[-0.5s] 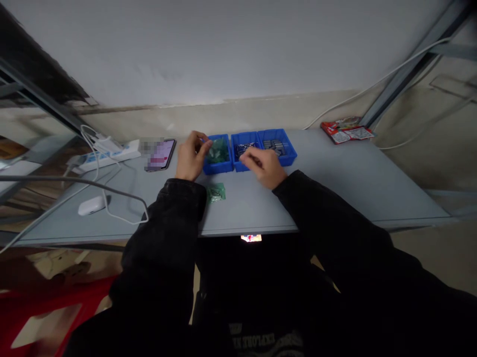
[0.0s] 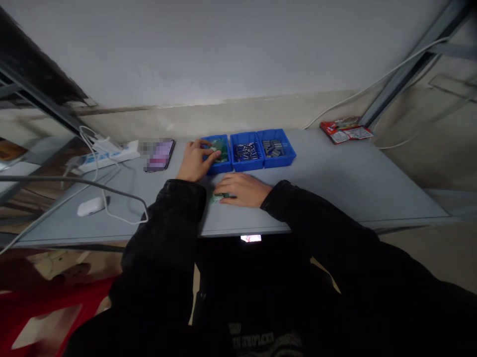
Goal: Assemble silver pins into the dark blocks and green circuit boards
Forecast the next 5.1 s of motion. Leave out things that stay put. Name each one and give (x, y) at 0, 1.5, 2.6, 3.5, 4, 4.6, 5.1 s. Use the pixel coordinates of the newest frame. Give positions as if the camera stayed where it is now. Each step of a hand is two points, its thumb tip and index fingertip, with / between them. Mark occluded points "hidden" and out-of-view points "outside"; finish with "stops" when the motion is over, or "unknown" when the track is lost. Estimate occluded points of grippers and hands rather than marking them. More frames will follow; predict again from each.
small green translucent packet: (218, 194) (229, 150) (235, 156) (235, 153) (234, 146) (235, 155) (233, 154)
left hand: (220, 153)/(217, 155) (227, 151)/(224, 149) (232, 157)/(230, 151) (234, 156)/(230, 155) (226, 152)/(231, 148) (233, 156)/(228, 149) (225, 155)/(231, 148)
right hand: (219, 202)/(215, 197) (247, 156)/(234, 143) (242, 154)/(240, 151) (239, 156)/(243, 151) (247, 152)/(237, 146) (239, 157)/(242, 152) (246, 155)/(238, 150)

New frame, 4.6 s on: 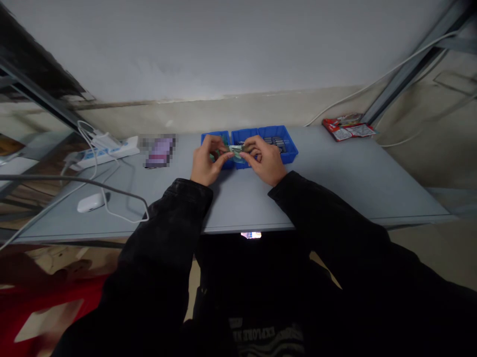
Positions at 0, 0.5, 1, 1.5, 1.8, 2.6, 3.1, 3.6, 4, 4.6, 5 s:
left hand: (234, 153)/(229, 146) (226, 151)/(232, 145) (234, 152)/(232, 151) (232, 151)/(230, 148) (225, 149)/(233, 145) (235, 153)/(231, 151) (230, 150)/(230, 150) stops

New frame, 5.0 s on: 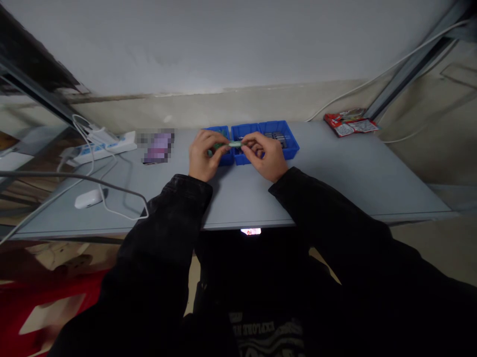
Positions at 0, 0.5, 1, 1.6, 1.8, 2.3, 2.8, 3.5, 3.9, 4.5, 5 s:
small green translucent packet: (236, 144) (237, 148) (213, 137) (219, 142) stops
blue plastic bin: (247, 143) (247, 143) (247, 143) (247, 143) (247, 143) (248, 143) (247, 141) (247, 136) (248, 135) (251, 135) (244, 121)
bunch of silver pins: hidden hidden (245, 144) (245, 144) (245, 144) (246, 144) (245, 145) (249, 154) (247, 157) (238, 172) (239, 170)
left hand: (232, 145)/(229, 145) (230, 144)/(227, 143) (205, 130)/(205, 135) (213, 144)/(210, 131) (224, 133)/(221, 124) (233, 134)/(230, 127) (235, 124)/(234, 125) (235, 123)/(232, 121) (234, 136)/(228, 131) (241, 154)/(232, 148) (230, 107)/(222, 107)
right hand: (244, 147)/(242, 145) (244, 142)/(249, 150) (263, 124)/(267, 137) (247, 157)/(250, 155) (247, 160)/(249, 158) (248, 160)/(250, 159) (248, 162)/(247, 160) (237, 180)/(224, 178) (239, 183)/(228, 183) stops

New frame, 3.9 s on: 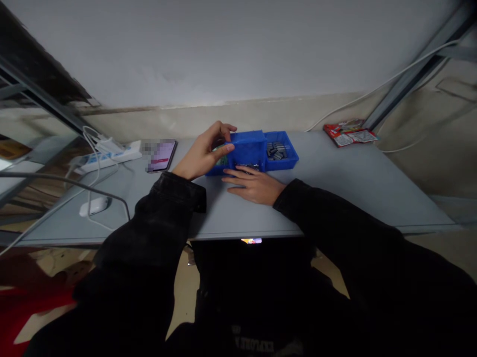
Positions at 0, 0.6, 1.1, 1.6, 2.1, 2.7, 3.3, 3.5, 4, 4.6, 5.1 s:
blue plastic bin: (247, 150) (249, 153) (243, 138) (246, 139) (248, 154) stops
bunch of silver pins: (247, 168) (239, 181) (240, 180) (247, 183) stops
left hand: (234, 148)/(229, 143) (241, 166)/(232, 160) (231, 122)/(224, 121) (233, 117)/(230, 118) (237, 137)/(232, 137) (229, 169)/(236, 156) (232, 169)/(237, 158) (232, 168)/(238, 158) (237, 165)/(241, 164) (238, 166)/(239, 161) (234, 188)/(233, 181)
right hand: (240, 192)/(229, 193) (237, 194)/(228, 194) (237, 195)/(229, 192) (265, 149)/(265, 158) (268, 145)/(267, 152) (252, 160)/(253, 159) (255, 162)/(255, 162) (255, 162)/(255, 161) (260, 166)/(257, 162) (260, 165)/(257, 159) (262, 199)/(259, 189)

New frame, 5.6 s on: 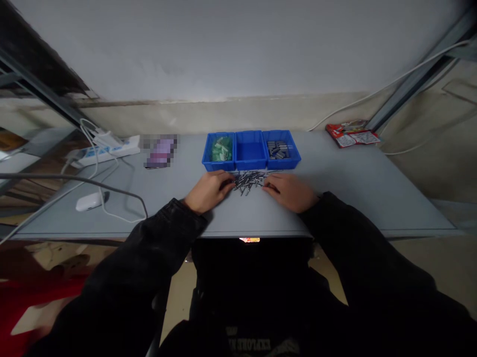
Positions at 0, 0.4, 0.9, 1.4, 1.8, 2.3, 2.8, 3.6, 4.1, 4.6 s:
left hand: (234, 185)/(237, 181) (244, 185)/(247, 181) (258, 177)/(262, 168) (248, 147)/(248, 145) (247, 155)/(249, 153) (245, 153)/(246, 154) (249, 157)/(248, 157) stops
right hand: (264, 188)/(265, 189) (270, 186)/(270, 189) (267, 179)/(266, 180) (255, 146)/(251, 149) (253, 151)/(248, 153) (254, 149)/(250, 151) (251, 150)/(251, 156) (251, 154)/(248, 155) (251, 154)/(250, 158) (251, 153)/(251, 159)

